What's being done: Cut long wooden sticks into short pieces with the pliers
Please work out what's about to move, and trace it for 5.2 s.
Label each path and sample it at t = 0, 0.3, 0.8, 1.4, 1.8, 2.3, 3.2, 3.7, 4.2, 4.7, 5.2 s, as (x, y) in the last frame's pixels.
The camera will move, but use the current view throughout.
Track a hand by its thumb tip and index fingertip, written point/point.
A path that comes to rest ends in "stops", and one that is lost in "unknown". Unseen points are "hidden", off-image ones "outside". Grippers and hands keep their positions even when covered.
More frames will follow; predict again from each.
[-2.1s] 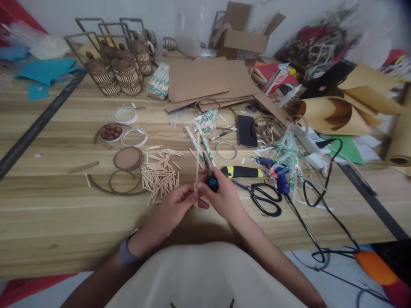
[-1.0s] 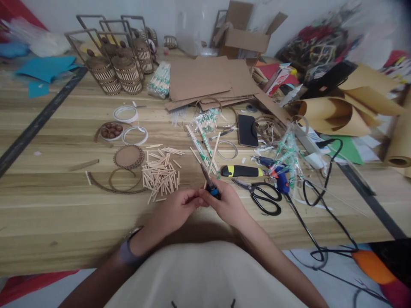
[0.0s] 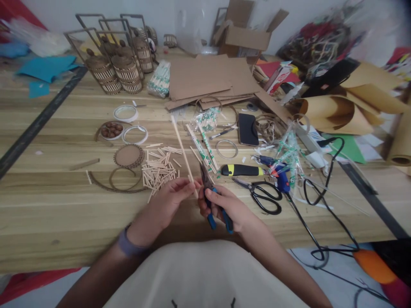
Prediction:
blue-handled pliers: (210, 192) (203, 197) (218, 196) (216, 201) (215, 201) (216, 203) (217, 201) (216, 203) (220, 196) (210, 180) (203, 176)
long wooden stick: (184, 155) (189, 157) (192, 155) (213, 177) (213, 177) (215, 176) (213, 180) (214, 181) (202, 161) (221, 174) (221, 176)
short wooden stick pieces: (193, 188) (195, 188) (190, 188) (199, 206) (198, 207) (200, 206) (199, 206) (200, 206) (188, 188) (193, 189) hidden
left hand: (200, 182)/(198, 191) (204, 185)/(205, 193) (196, 187)/(197, 197) (206, 205)/(209, 214) (205, 207)/(208, 215) (207, 208)/(212, 218) (208, 201)/(209, 221) (207, 202)/(205, 224) (193, 187)/(192, 201) (189, 191)/(189, 200) (185, 187)/(185, 196)
right hand: (202, 191)/(202, 197) (201, 201)/(194, 199) (220, 214)/(211, 205) (223, 219)/(215, 217) (221, 221)/(212, 213) (224, 223)/(216, 215) (227, 225)/(210, 213) (223, 225)/(210, 215) (220, 212)/(214, 205) (207, 183)/(205, 175) (203, 180)/(206, 179)

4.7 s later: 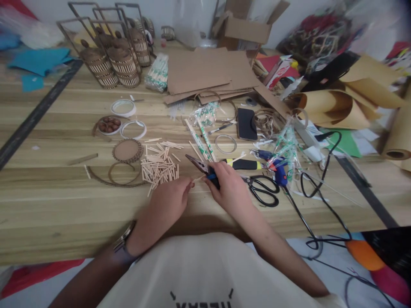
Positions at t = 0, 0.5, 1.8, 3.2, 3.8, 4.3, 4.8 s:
blue-handled pliers: (209, 173) (201, 170) (202, 177) (213, 199) stops
long wooden stick: (220, 168) (219, 169) (195, 158) (207, 180) stops
short wooden stick pieces: (192, 182) hidden (192, 183) (195, 197) stops
left hand: (188, 184)/(188, 193) (184, 181)/(184, 189) (203, 176)/(200, 184) (211, 196)/(206, 210) (209, 195)/(206, 207) (208, 196)/(206, 208) (202, 194)/(201, 207)
right hand: (206, 176)/(203, 168) (201, 174)/(204, 173) (191, 191)/(198, 157) (209, 214)/(207, 209) (209, 215)/(206, 208) (212, 215)/(208, 209) (208, 211)/(205, 208)

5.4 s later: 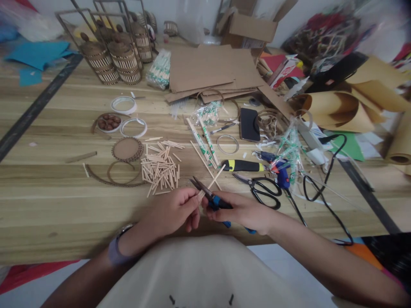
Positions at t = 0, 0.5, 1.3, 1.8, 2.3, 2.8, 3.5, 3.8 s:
blue-handled pliers: (214, 199) (214, 197) (210, 178) (203, 175) (216, 177) (206, 180) (202, 182) (200, 183)
long wooden stick: (211, 183) (211, 182) (203, 184) (201, 181) (208, 180) (201, 184) (196, 192) (198, 173)
short wooden stick pieces: (199, 197) (199, 194) (195, 187) (194, 182) (190, 179) (194, 184) (194, 193) hidden
left hand: (205, 194)/(203, 212) (204, 192)/(200, 209) (191, 189)/(192, 195) (187, 186)/(187, 192) (196, 177)/(192, 191) (200, 184)/(195, 197) (209, 190)/(201, 201) (204, 181)/(201, 188)
right hand: (211, 218)/(206, 210) (208, 211)/(205, 207) (208, 183)/(209, 181) (201, 180)/(205, 178) (208, 183)/(209, 184) (209, 191)/(197, 171) (202, 190)/(192, 164) (192, 197)/(196, 160)

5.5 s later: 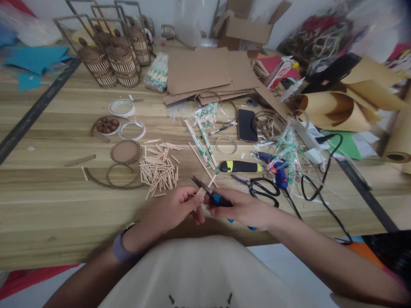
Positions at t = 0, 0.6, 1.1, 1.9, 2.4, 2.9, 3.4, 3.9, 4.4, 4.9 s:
blue-handled pliers: (215, 198) (213, 198) (214, 199) (229, 178) (209, 182) (209, 179) (208, 180) (212, 179) (216, 172) (209, 174)
long wooden stick: (207, 187) (207, 186) (207, 188) (197, 179) (200, 187) hidden hidden hidden hidden hidden
long wooden stick: (203, 165) (203, 165) (203, 165) (203, 165) (203, 165) (203, 165) (203, 165) (203, 165) (203, 165) (198, 158)
short wooden stick pieces: (199, 195) (197, 195) (199, 194) (187, 186) (194, 189) (192, 188) (196, 187) (195, 188) (167, 168) (165, 167)
left hand: (210, 195)/(208, 208) (206, 195)/(199, 212) (207, 191)/(199, 211) (192, 187)/(187, 204) (189, 191)/(191, 197) (193, 188)/(190, 200) (207, 187)/(204, 198) (205, 185)/(204, 197) (166, 172)/(165, 179) (165, 169)/(165, 171)
right hand: (211, 213)/(207, 209) (207, 212)/(205, 209) (209, 215)/(205, 208) (219, 186)/(219, 185) (207, 188)/(209, 185) (205, 183)/(208, 184) (201, 189)/(202, 182) (202, 187)/(203, 180) (215, 177)/(216, 173) (212, 179)/(211, 177)

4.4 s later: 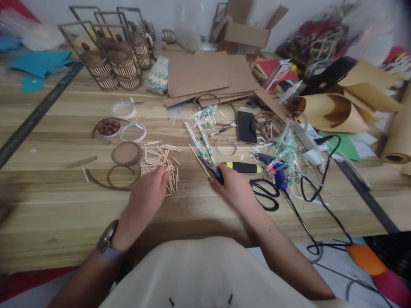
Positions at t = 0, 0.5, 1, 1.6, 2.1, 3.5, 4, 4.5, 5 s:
blue-handled pliers: (216, 173) (209, 175) (205, 170) (205, 179) (201, 182) (214, 202) stops
long wooden stick: (200, 163) (198, 160) (202, 151) (184, 158) (183, 153) (211, 181) stops
short wooden stick pieces: (168, 169) (166, 168) (194, 191) (187, 180) (188, 178) (198, 205) (199, 205) (199, 206) (201, 203)
left hand: (166, 173)/(165, 180) (166, 170)/(166, 172) (199, 184)/(207, 197) (196, 178)/(198, 185) (198, 179)/(201, 187) (208, 201)/(217, 214) (208, 202)/(216, 216) stops
right hand: (215, 178)/(216, 175) (211, 180)/(211, 179) (196, 182)/(201, 182) (191, 192)/(197, 175) (191, 193)/(194, 178) (214, 219)/(215, 215) (217, 220)/(216, 215) (216, 221)/(215, 216) (216, 223)/(216, 216)

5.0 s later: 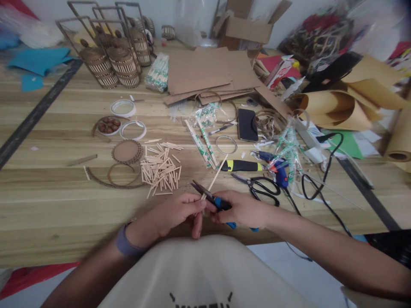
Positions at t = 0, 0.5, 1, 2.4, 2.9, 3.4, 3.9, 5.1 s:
blue-handled pliers: (216, 202) (215, 203) (214, 202) (213, 201) (212, 199) (219, 183) (208, 179) (210, 176)
long wooden stick: (213, 181) (216, 180) (217, 178) (214, 183) (217, 176) (205, 185) (221, 178) (193, 166)
short wooden stick pieces: (202, 200) (202, 201) (201, 197) (200, 197) (199, 194) (195, 190) (193, 186) (188, 181)
left hand: (211, 200)/(217, 215) (210, 202)/(209, 214) (207, 195)/(207, 211) (205, 194)/(203, 211) (203, 192)/(203, 208) (198, 190)/(196, 204) (185, 189)/(186, 196) (198, 176)/(196, 187)
right hand: (217, 221)/(216, 214) (217, 219)/(217, 215) (213, 220)/(209, 212) (211, 217)/(207, 211) (210, 214)/(207, 210) (213, 186)/(211, 180) (203, 183)/(206, 183) (195, 184)/(196, 167)

